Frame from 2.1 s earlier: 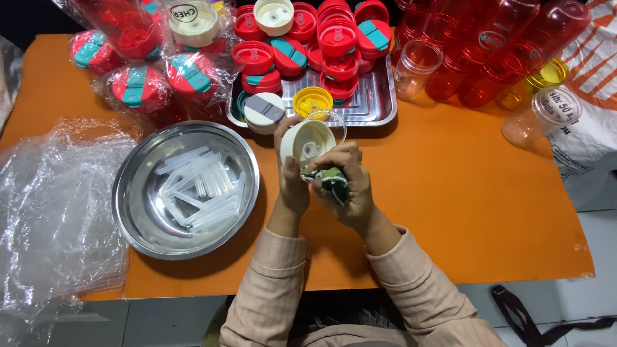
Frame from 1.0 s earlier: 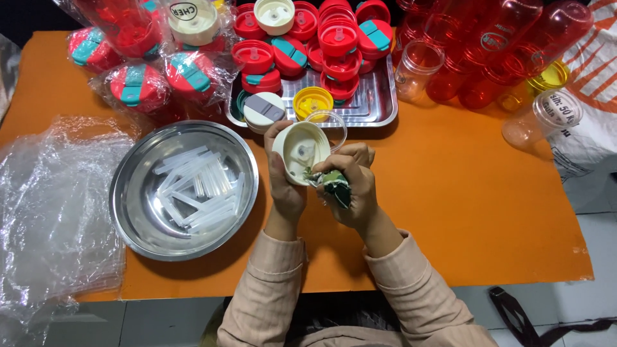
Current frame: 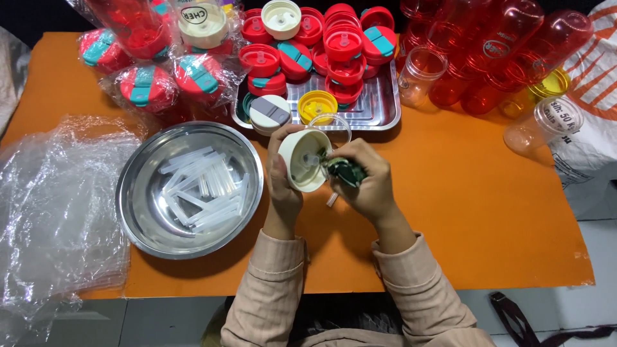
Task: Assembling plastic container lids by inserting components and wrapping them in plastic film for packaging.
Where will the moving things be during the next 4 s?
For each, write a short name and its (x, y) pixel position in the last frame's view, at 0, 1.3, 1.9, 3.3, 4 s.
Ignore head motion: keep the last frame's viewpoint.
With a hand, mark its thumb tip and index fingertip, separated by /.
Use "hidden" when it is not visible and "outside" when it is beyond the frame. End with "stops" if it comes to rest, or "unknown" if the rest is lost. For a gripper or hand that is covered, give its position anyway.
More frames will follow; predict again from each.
green patterned cloth: (344, 171) hidden (308, 220) (333, 215) (293, 216)
left hand: (273, 158)/(299, 131) (271, 134)/(307, 137) (268, 146)/(304, 125) (273, 141)/(306, 123) (276, 155)/(287, 129)
right hand: (329, 175)/(327, 158) (335, 168)/(334, 149) (316, 209)/(317, 191) (326, 202)/(325, 187) (296, 210)/(292, 188)

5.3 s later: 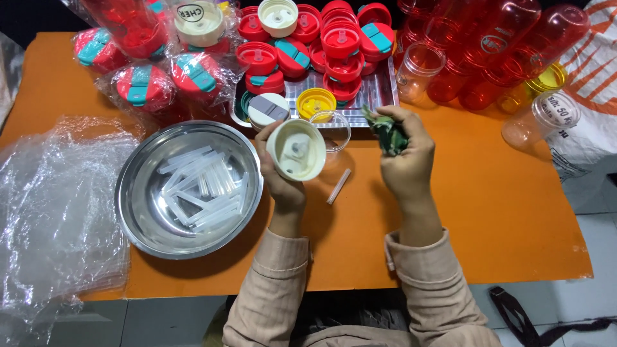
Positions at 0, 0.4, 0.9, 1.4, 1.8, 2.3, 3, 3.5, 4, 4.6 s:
cream lid with grey flip tab: (296, 149) (283, 147) (280, 146) (290, 148) (315, 155) (319, 159) (324, 163) (330, 165) (338, 167) (397, 133)
green patterned cloth: hidden (374, 179) (394, 208) stops
short translucent straw: (338, 186) (338, 186) (341, 191) (399, 143) hidden hidden (405, 168) (421, 166) (382, 170) (408, 105)
left hand: (259, 154)/(276, 122) (247, 152)/(262, 122) (242, 150)/(257, 119) (251, 150)/(268, 122) (284, 155)/(300, 128) (291, 160)/(308, 131) (305, 163)/(320, 136) (306, 160)/(325, 136) (302, 135)/(344, 145) (350, 160)/(299, 123)
right hand: (386, 133)/(379, 110) (364, 155)/(367, 152) (337, 195)/(332, 192) (376, 139)/(377, 135) (362, 173)/(367, 168) (355, 172)/(360, 173) (359, 164)/(362, 162) (356, 170)/(373, 152) (315, 200)/(353, 136) (372, 142)/(430, 120)

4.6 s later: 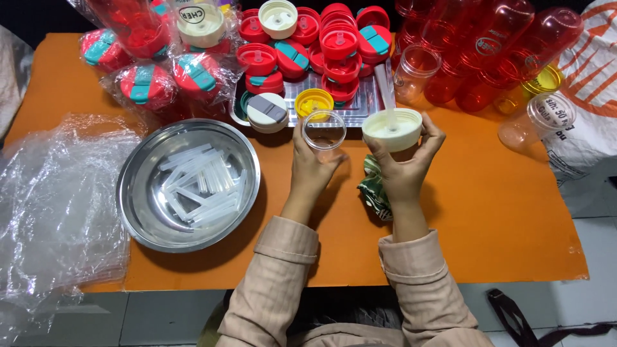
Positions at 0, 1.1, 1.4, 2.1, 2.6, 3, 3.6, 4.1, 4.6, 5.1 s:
cream lid with grey flip tab: (392, 130) (369, 144) (367, 148) (364, 147) (350, 146) (324, 127) (359, 149) (355, 146) (330, 137) (342, 144)
clear plastic tumbler body: (324, 136) (347, 165) (345, 169) (344, 172) (339, 178) (330, 162) (344, 176) (340, 173) (332, 170) (335, 176)
left hand: (348, 158)/(298, 120) (358, 182)/(348, 129) (363, 190)/(355, 139) (366, 184)/(353, 140) (352, 181)/(344, 154) (331, 151)/(319, 142) (359, 186)/(344, 142) (346, 170)/(332, 135) (341, 166)/(322, 128) (345, 173)/(335, 136)
right hand: (368, 139)/(426, 118) (346, 162)/(368, 130) (348, 167)/(360, 135) (356, 164)/(364, 131) (412, 155)/(388, 118) (409, 155)/(356, 135) (343, 174)/(372, 123) (330, 167)/(371, 126) (378, 135)/(358, 127) (361, 146)/(359, 128)

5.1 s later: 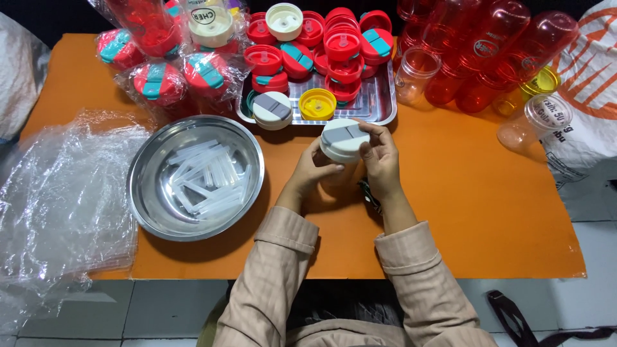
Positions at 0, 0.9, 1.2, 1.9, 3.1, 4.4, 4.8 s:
cream lid with grey flip tab: (344, 140) (331, 152) stops
clear plastic bag: hidden hidden hidden (73, 189) (175, 192) (333, 178) (337, 186)
left hand: (347, 169)/(338, 133) (319, 231)/(317, 206) (177, 264)/(191, 257) (109, 248)/(86, 244) (136, 239)/(128, 221) (276, 217)/(254, 192) (260, 202)/(263, 191)
right hand: (363, 141)/(361, 125) (350, 183)/(359, 161) (204, 250)/(202, 234) (105, 238)/(95, 217) (265, 214)/(264, 199) (417, 222)/(402, 204) (410, 206)/(400, 182)

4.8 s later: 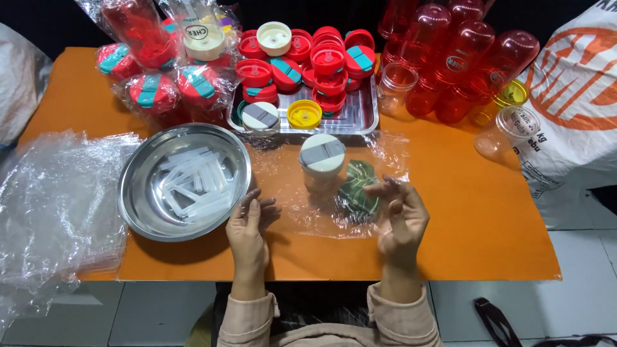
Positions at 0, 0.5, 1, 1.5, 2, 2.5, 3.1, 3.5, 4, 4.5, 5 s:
cream lid with grey flip tab: (322, 154) (322, 154) (322, 154) (322, 154) (322, 154) (324, 157) (432, 194) (422, 222) (389, 233) (382, 210) (343, 189)
short translucent straw: hidden hidden hidden hidden hidden hidden (394, 172) (380, 207) (353, 216) hidden hidden
clear plastic tumbler body: (322, 181) (322, 181) (322, 181) (322, 181) (322, 181) (318, 180) (385, 173) (374, 205) (345, 214) (348, 192) (316, 174)
clear plastic bag: (328, 185) (327, 193) (336, 193) (306, 186) (289, 177) (284, 166) (308, 171) (317, 183) (316, 181) (315, 181) (300, 171)
left hand: (255, 201)/(258, 191) (241, 189)/(259, 195) (268, 184)/(260, 181) (342, 231)/(307, 175) (277, 188)/(275, 177) (270, 173)/(278, 166) (302, 181)/(303, 167) (315, 192)/(321, 176) (307, 182)/(308, 163) (314, 183)/(318, 169) (326, 190)/(324, 154)
right hand: (395, 201)/(385, 180) (382, 172)/(378, 169) (417, 147)/(394, 163) (332, 158)/(317, 173) (367, 153)/(356, 140) (322, 188)/(323, 143) (383, 220)/(457, 173) (390, 235)/(433, 221) (383, 241)/(387, 232) (387, 222)/(380, 204) (354, 207)/(333, 178)

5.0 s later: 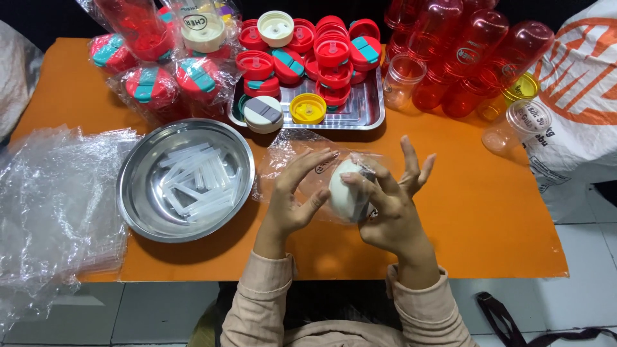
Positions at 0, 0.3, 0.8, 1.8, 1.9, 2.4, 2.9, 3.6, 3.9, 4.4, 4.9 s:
cream lid with grey flip tab: (351, 190) (352, 176) (313, 154) (308, 154) (307, 151) (312, 146) (309, 148) (311, 154) (320, 145) (330, 139) (332, 143)
clear plastic tumbler body: (323, 173) (323, 173) (311, 182) (309, 179) (308, 178) (309, 172) (308, 175) (311, 179) (318, 171) (329, 166) (328, 168)
clear plastic bag: (307, 172) (313, 172) (298, 166) (308, 163) (308, 161) (313, 145) (313, 136) (316, 140) (323, 132) (330, 141) (331, 134)
left hand: (334, 191)/(332, 154) (348, 231)/(325, 152) (306, 160)/(296, 136) (285, 156)/(283, 164) (284, 156)/(280, 163) (277, 129)/(275, 139) (271, 111)/(269, 119) (252, 122)/(291, 114) (278, 146)/(297, 124) (286, 147)/(281, 137) (313, 118)/(314, 123)
right hand: (362, 207)/(341, 179) (346, 201)/(350, 151) (311, 190)/(308, 135) (335, 147)/(331, 153) (339, 147)/(335, 152) (354, 125)/(347, 128) (358, 109)/(352, 112) (317, 196)/(343, 169) (321, 166)/(345, 130) (359, 140)/(352, 108) (338, 140)/(365, 118)

